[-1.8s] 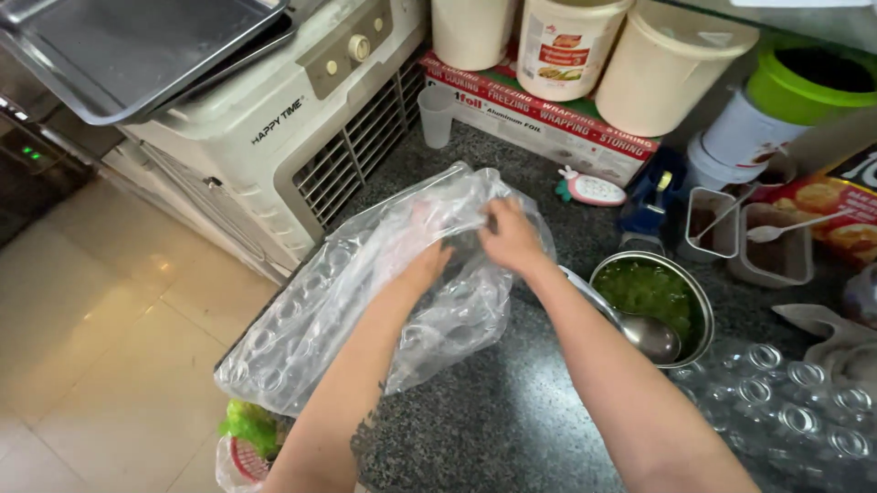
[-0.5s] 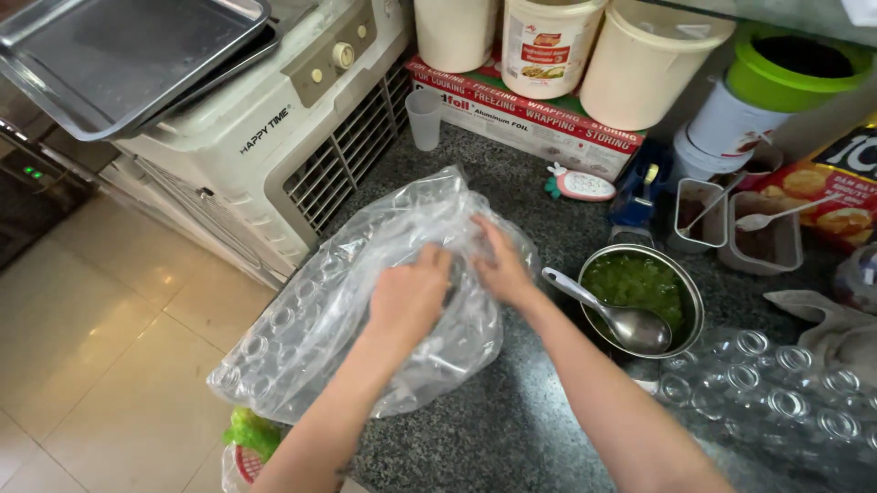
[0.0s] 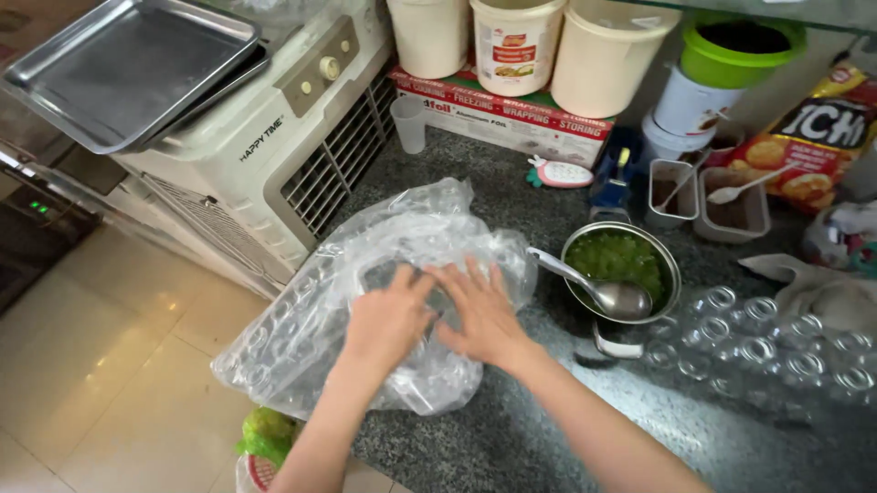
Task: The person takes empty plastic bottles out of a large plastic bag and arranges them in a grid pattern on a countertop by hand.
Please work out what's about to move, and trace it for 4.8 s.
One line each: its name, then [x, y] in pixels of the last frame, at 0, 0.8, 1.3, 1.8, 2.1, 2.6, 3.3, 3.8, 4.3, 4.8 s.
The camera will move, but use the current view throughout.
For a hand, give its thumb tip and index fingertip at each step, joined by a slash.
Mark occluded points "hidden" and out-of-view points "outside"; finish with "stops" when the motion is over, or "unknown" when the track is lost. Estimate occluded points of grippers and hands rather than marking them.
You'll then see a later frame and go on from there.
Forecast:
large clear plastic bag: [373, 301] [380, 335] [398, 339] stops
clear plastic bottle: hidden [485, 327] [632, 401] [769, 476] [777, 486] [764, 479] [748, 467] [791, 433] [798, 416] [796, 419]
clear plastic bottle: hidden hidden hidden [698, 449] [700, 462] [703, 458] [683, 446] [732, 411] [744, 394] [752, 404]
clear plastic bottle: hidden hidden hidden hidden outside [658, 474] [643, 441] [691, 402] [703, 381] [711, 387]
left hand: [429, 315]/[431, 284] [430, 367]/[445, 338] [456, 415]/[469, 386] [684, 454]/[690, 450] [679, 472]/[715, 418] [674, 470]/[655, 398] [632, 465]/[623, 405] [674, 424]/[658, 377] [683, 408]/[665, 360] [672, 413]/[653, 352]
right hand: [437, 320]/[433, 268] [534, 304]/[504, 323] [652, 364]/[631, 370] [714, 455]/[738, 420] [701, 476]/[736, 419] [699, 482]/[728, 417] [689, 471]/[707, 420] [730, 441]/[765, 414] [736, 429]/[775, 409] [745, 444]/[786, 436]

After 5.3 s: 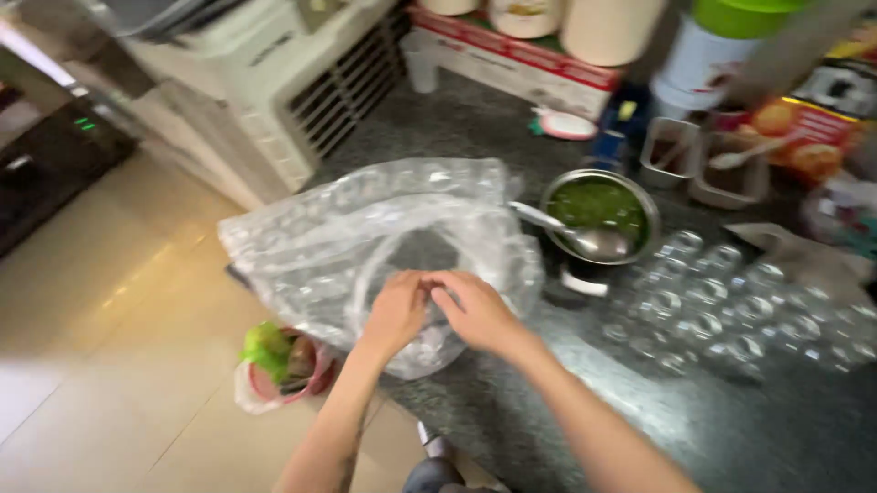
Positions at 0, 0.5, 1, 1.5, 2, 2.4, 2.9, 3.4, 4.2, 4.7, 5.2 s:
large clear plastic bag: [384, 260] [386, 252] [379, 247] [385, 237] [378, 225] [380, 240] [367, 245] [377, 242] stops
clear plastic bottle: hidden hidden hidden hidden hidden hidden [451, 232] [715, 420] [754, 373] stops
clear plastic bottle: hidden hidden hidden hidden hidden hidden hidden [597, 339] [642, 374] [742, 443] [807, 429]
clear plastic bottle: hidden hidden hidden hidden hidden hidden hidden [579, 349] [629, 389] [740, 457] [735, 456]
left hand: [421, 289]/[427, 284] [371, 263]/[374, 260] [378, 257]/[360, 240] [316, 248]/[303, 243] [332, 231]/[343, 204] [358, 248]/[381, 238] [401, 259]/[393, 230] [585, 345]/[585, 311] [622, 371]/[619, 339] [745, 447]/[746, 407] [737, 435]/[751, 387]
right hand: [439, 289]/[431, 281] [382, 238]/[391, 243] [386, 272]/[399, 238] [346, 238]/[384, 203] [356, 189]/[378, 128] [372, 190]/[395, 170] [474, 256]/[478, 221] [725, 447]/[764, 421] [742, 382]/[784, 372] [679, 461]/[703, 420] [764, 447]/[803, 422]

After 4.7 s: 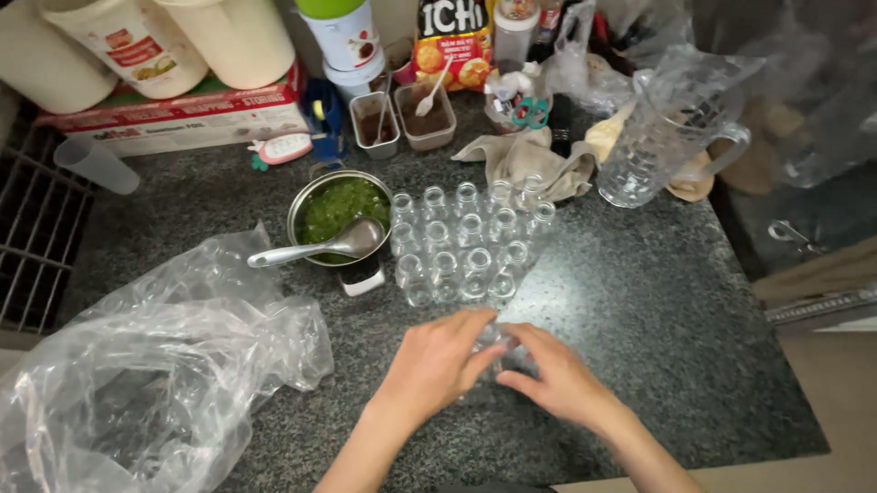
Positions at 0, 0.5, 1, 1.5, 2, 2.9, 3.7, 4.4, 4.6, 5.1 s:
large clear plastic bag: [151, 377] [151, 377] [151, 377] [151, 377] [151, 377] [151, 377] [151, 377] [142, 392] [104, 360] [125, 334]
clear plastic bottle: [496, 349] [561, 286] [544, 267] stops
clear plastic bottle: [469, 381] [479, 375] [455, 379] [459, 356] [418, 339] [415, 319] [413, 311] stops
left hand: [502, 350]/[492, 315] [505, 338]/[496, 292] [475, 348]/[467, 305] [458, 328]/[448, 293] [411, 356]/[392, 323] [420, 340]/[406, 321] [397, 351]/[381, 332] [78, 403]/[62, 370] [38, 380]/outside [109, 335]/[81, 296]
right hand: [501, 378]/[500, 332] [557, 313]/[569, 276] [546, 289]/[560, 255] [480, 384]/[481, 325] [427, 360]/[427, 322] [432, 342]/[443, 318] [443, 343]/[457, 320] [140, 353]/[125, 336] [97, 318]/[81, 287] [114, 297]/[128, 279]

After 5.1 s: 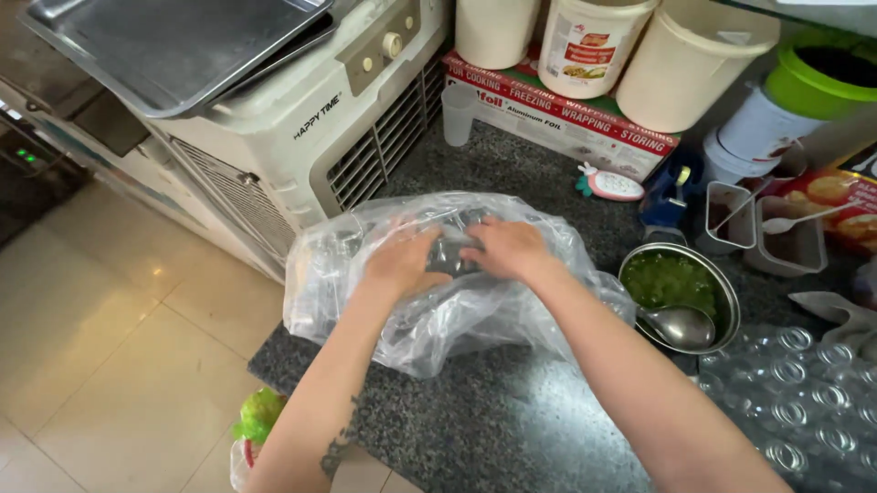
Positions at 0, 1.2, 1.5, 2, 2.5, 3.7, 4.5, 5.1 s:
large clear plastic bag: [438, 281] [438, 302] [445, 326] stops
clear plastic bottle: hidden hidden [418, 84] [575, 380] outside [811, 489] stops
clear plastic bottle: hidden hidden [450, 144] [576, 434] outside outside outside outside
clear plastic bottle: hidden hidden [443, 210] [493, 453] outside outside outside outside
left hand: [448, 282]/[441, 234] [432, 251]/[418, 218] [379, 137]/[349, 110] [542, 336]/[544, 308] [677, 473]/[668, 427] outside outside outside
right hand: [464, 251]/[470, 238] [479, 253]/[471, 254] [424, 329]/[424, 292] [604, 380]/[586, 337] outside outside outside outside

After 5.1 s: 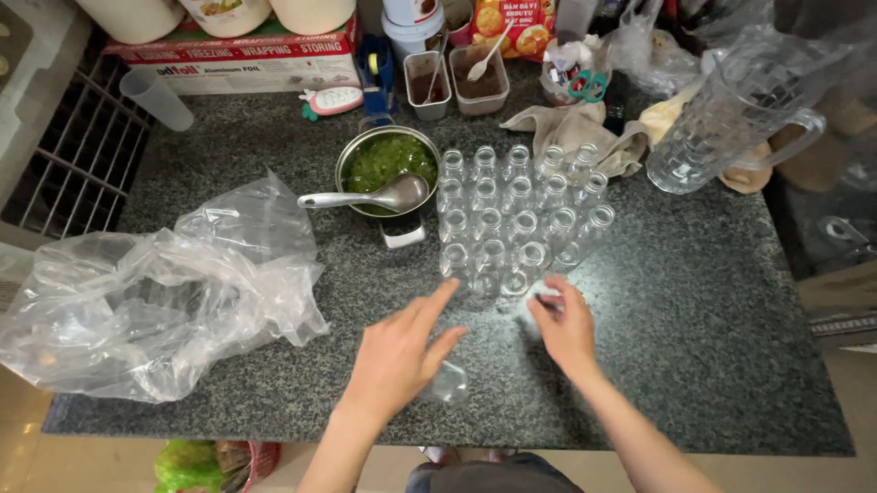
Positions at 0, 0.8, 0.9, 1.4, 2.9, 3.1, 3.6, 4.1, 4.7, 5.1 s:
large clear plastic bag: [167, 299] [167, 299] [167, 299] [167, 299] [179, 283] [188, 283] [187, 294] [144, 299] [161, 290] [161, 290]
clear plastic bottle: [441, 379] [577, 291] [564, 276] [552, 263] stops
clear plastic bottle: hidden hidden hidden hidden hidden hidden hidden hidden [194, 182] [507, 292]
clear plastic bottle: hidden hidden hidden hidden hidden hidden hidden hidden outside [224, 296]
left hand: [467, 332]/[456, 288] [518, 319]/[513, 276] [496, 324]/[489, 282] [430, 335]/[421, 297] [134, 270]/[103, 252] [178, 265]/[151, 263] [211, 300]/[205, 275] [119, 283]/[95, 269] outside [177, 249]/[154, 223]
right hand: [530, 305]/[543, 285] [568, 307]/[586, 279] [562, 300]/[581, 271] [560, 300]/[578, 277] [132, 261]/[127, 237] [133, 246]/[128, 226] [153, 235]/[156, 234] [144, 229]/[152, 249] [204, 250]/[217, 186] [487, 329]/[518, 291]

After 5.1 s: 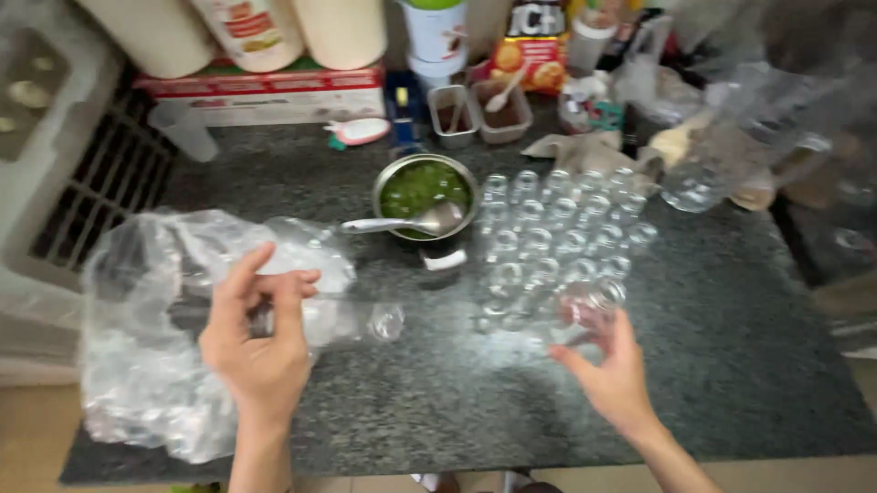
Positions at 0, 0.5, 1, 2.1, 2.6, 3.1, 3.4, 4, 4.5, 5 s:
large clear plastic bag: [199, 326] [199, 326] [199, 326] [199, 326] [199, 326] [199, 326] [199, 326] [223, 331] [182, 328] [218, 330]
clear plastic bottle: [581, 310] [629, 294] [628, 280] [633, 279] [633, 279] [633, 279] [633, 279] hidden hidden hidden
clear plastic bottle: [336, 322] [488, 366] [500, 386] [504, 329] [501, 325] stops
clear plastic bottle: hidden hidden hidden hidden hidden hidden hidden hidden [231, 289] [295, 284]
left hand: [285, 276]/[267, 250] [463, 321]/[452, 285] [480, 340]/[466, 304] [510, 356]/[491, 326] [503, 351]/[487, 333] [427, 348]/[423, 334] [150, 316]/[148, 300] [260, 354]/[240, 362] [179, 310]/[212, 298] [281, 318]/[266, 325]
right hand: [552, 349]/[580, 309] [606, 314]/[637, 285] [608, 307]/[640, 281] [513, 354]/[517, 315] [509, 349]/[513, 328] [535, 351]/[543, 358] [361, 332]/[355, 328] [255, 327]/[244, 300] [201, 300]/[235, 282] [293, 247]/[264, 287]

